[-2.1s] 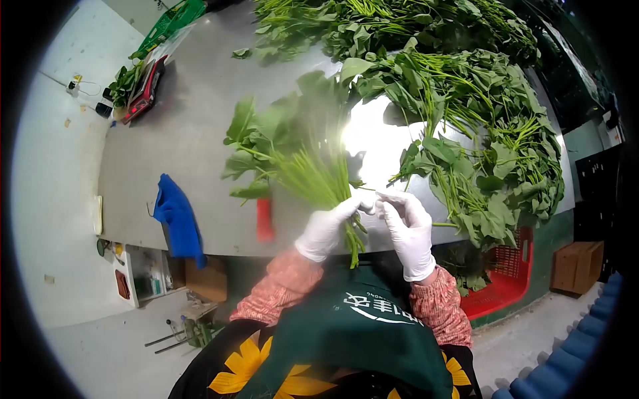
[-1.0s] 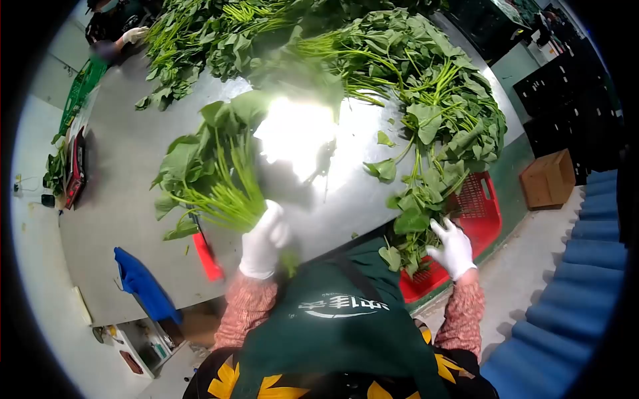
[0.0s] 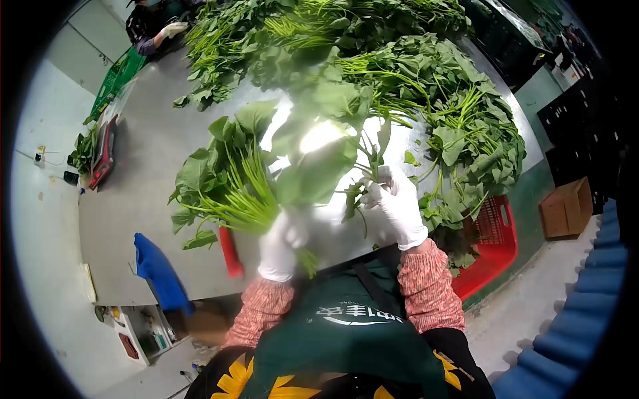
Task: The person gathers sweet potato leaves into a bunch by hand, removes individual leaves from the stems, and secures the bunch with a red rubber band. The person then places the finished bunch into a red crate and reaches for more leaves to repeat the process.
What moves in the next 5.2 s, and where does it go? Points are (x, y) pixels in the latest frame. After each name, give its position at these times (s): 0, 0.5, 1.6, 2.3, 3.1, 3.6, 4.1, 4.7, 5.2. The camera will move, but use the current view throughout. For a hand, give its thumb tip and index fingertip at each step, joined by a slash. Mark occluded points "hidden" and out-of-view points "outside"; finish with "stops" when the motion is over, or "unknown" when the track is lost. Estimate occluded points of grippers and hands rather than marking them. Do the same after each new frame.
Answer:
bunch of sweet potato leaves: (238, 190) (224, 200) (274, 199) (218, 191) (259, 194) (247, 198) (192, 187) (216, 169) (212, 165)
sweet potato leaf sprig: (354, 140) (347, 147) (331, 182) (278, 209) (303, 203) (324, 226) hidden hidden hidden
handful of loose sweet potato vines: (467, 112) (467, 112) (467, 112) (467, 112) (467, 112) (467, 112) (467, 112) (474, 100) (473, 100)
left hand: (285, 208)/(292, 218) (285, 211)/(290, 215) (312, 231)/(315, 234) (260, 193)/(263, 199) (292, 213)/(315, 201) (314, 220)/(318, 217) (232, 196)/(243, 196) (261, 187)/(264, 177) (253, 184)/(258, 176)
right hand: (369, 181)/(371, 175) (355, 190)/(357, 184) (328, 248)/(325, 250) (436, 248)/(447, 243) (336, 245)/(333, 229) (359, 236)/(357, 234) (450, 200)/(443, 195) (465, 116)/(453, 126) (482, 117)/(469, 111)

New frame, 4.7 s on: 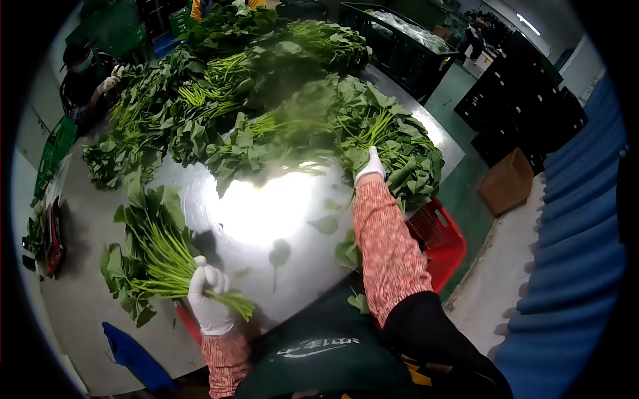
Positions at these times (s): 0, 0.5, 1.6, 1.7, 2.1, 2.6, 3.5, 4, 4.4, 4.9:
bunch of sweet potato leaves: (160, 259) (155, 254) (159, 290) (157, 287) (169, 298) (199, 283) (162, 292) (178, 293) (135, 313) (147, 307)
handful of loose sweet potato vines: (379, 130) (378, 133) (267, 202) stops
sweet potato leaf sprig: hidden hidden (229, 245) (224, 240) (205, 233) (223, 248) hidden hidden hidden hidden
sweet potato leaf sprig: hidden hidden hidden hidden hidden hidden (205, 276) (205, 276) (205, 276) (198, 254)
left hand: (200, 268)/(201, 258) (193, 265)/(196, 257) (203, 293)/(202, 284) (204, 293)/(205, 285) (220, 290)/(217, 283) (253, 300)/(259, 295) (196, 294)/(199, 286) (223, 312)/(224, 299) (189, 314)/(189, 315) (197, 301)/(199, 303)
right hand: (374, 147)/(365, 160) (389, 145)/(376, 142) (292, 243)/(289, 236) (280, 246)/(282, 238) (269, 269)/(270, 263) (268, 306)/(269, 294) (356, 252)/(364, 245) (262, 319)/(259, 314) (313, 239)/(313, 251) (257, 259)/(260, 251)

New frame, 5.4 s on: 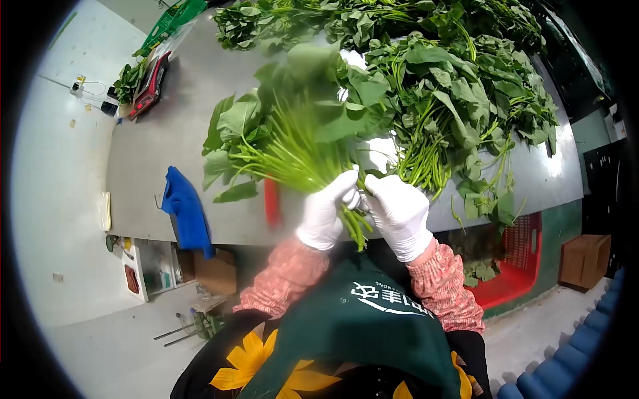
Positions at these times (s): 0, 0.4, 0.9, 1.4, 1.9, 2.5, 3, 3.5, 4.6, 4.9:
bunch of sweet potato leaves: (290, 145) (312, 149) (273, 143) (289, 145) (307, 140) (272, 134) (299, 171) (291, 145) (302, 147) (304, 147)
sweet potato leaf sprig: (354, 125) (377, 137) (320, 166) (323, 153) hidden hidden hidden hidden hidden hidden
left hand: (353, 171)/(357, 171) (353, 183)/(364, 182) (314, 158)/(320, 155) (333, 174)/(344, 168) (327, 191)/(336, 189) (298, 182)/(308, 176) (368, 209)/(370, 183) (357, 190)/(350, 200) (364, 188)/(359, 196) (365, 192)/(359, 201)
right hand: (368, 195)/(374, 178) (372, 200)/(378, 204) (472, 217)/(490, 207) (380, 220)/(379, 205) (392, 193)/(399, 165) (468, 208)/(477, 186) (377, 208)/(373, 182) (395, 168)/(420, 139) (491, 180)/(492, 185) (485, 179)/(484, 177)

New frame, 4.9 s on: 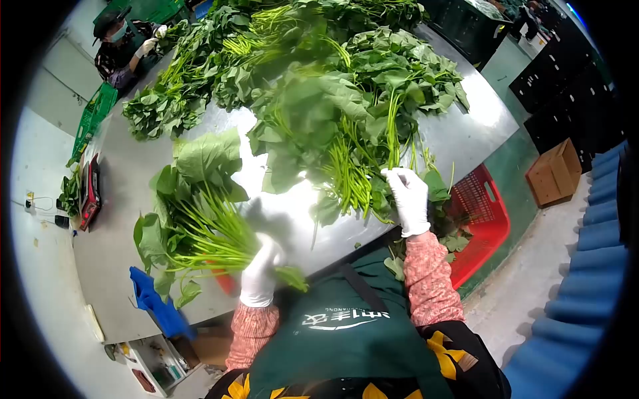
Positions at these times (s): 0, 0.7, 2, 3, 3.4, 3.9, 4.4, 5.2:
bunch of sweet potato leaves: (208, 224) (231, 212) (253, 211) (219, 225) (236, 216) (228, 214) (223, 224) (210, 224)
sweet potato leaf sprig: (392, 125) (265, 191) hidden hidden hidden hidden hidden hidden
sweet potato leaf sprig: hidden hidden hidden hidden (386, 162) (357, 136) (281, 198) (274, 234)
left hand: (271, 241)/(270, 249) (284, 229)/(294, 234) (303, 252)/(306, 245) (283, 242)/(285, 237) (295, 239)/(293, 247) (290, 236)/(289, 240) (278, 237)/(287, 233) (253, 224)/(257, 222)
right hand: (389, 174)/(390, 173) (309, 250)/(306, 252) (295, 214)/(302, 206) (373, 196)/(369, 190) (399, 189)/(397, 179) (375, 185)/(372, 177) (317, 243)/(313, 235) (363, 210)/(356, 190)

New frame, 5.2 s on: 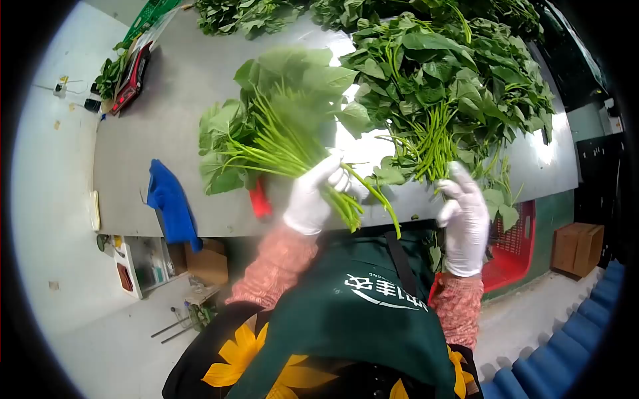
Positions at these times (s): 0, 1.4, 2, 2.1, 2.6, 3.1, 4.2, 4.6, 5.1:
bunch of sweet potato leaves: (280, 135) (307, 139) (319, 140) (328, 139) (346, 143) (350, 140) (353, 144) (352, 152) (351, 153)
left hand: (335, 154)/(339, 154) (367, 181)/(373, 176) (374, 196)/(382, 187) (377, 196)/(382, 185) (385, 209)/(391, 196) (389, 206)/(392, 199) (390, 212)/(393, 203) (394, 218)/(394, 196) (382, 221)/(388, 208)
right hand: (464, 192)/(457, 167) (419, 196)/(418, 188) (403, 196)/(403, 188) (384, 198)/(382, 183) (368, 190)/(369, 185) (409, 211)/(402, 185) (407, 214)/(394, 190) (374, 190)/(365, 164) (366, 190)/(366, 183)

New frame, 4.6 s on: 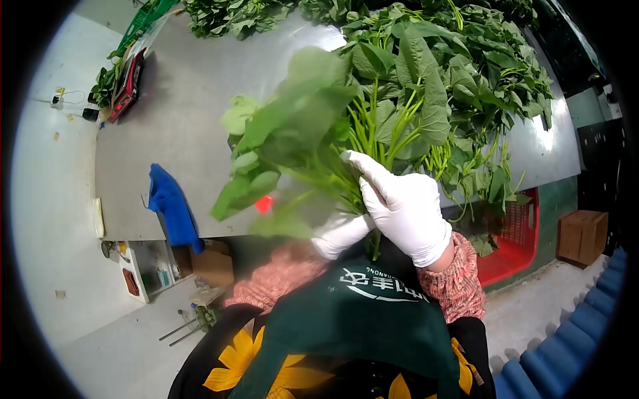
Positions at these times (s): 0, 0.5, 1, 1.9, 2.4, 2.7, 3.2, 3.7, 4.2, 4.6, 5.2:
bunch of sweet potato leaves: (344, 145) (344, 145) (348, 147) (261, 130) (268, 133) (266, 131) (267, 129) (272, 132) (275, 137) (311, 140) (244, 131)
sweet potato leaf sprig: hidden hidden hidden hidden (441, 104) (489, 98) (462, 98) (445, 99) (382, 116) (372, 145) (322, 169)
left hand: (389, 209)/(389, 187) (379, 213)/(385, 200) (378, 212)/(384, 192) (343, 172)/(337, 168) (347, 182)/(341, 176) (338, 176)/(336, 176) (336, 171)/(335, 169) (337, 167)/(336, 168) (342, 169)/(344, 165) (350, 187)/(354, 197) (298, 147)/(301, 146)
right hand: (366, 181)/(355, 155) (358, 182)/(358, 174) (361, 177)/(365, 175) (453, 175)/(453, 170) (429, 127)/(440, 132) (485, 132)/(486, 141) (459, 169)/(447, 161) (425, 187)/(417, 183) (383, 206)/(372, 198) (359, 214)/(348, 209) (416, 190)/(418, 208)

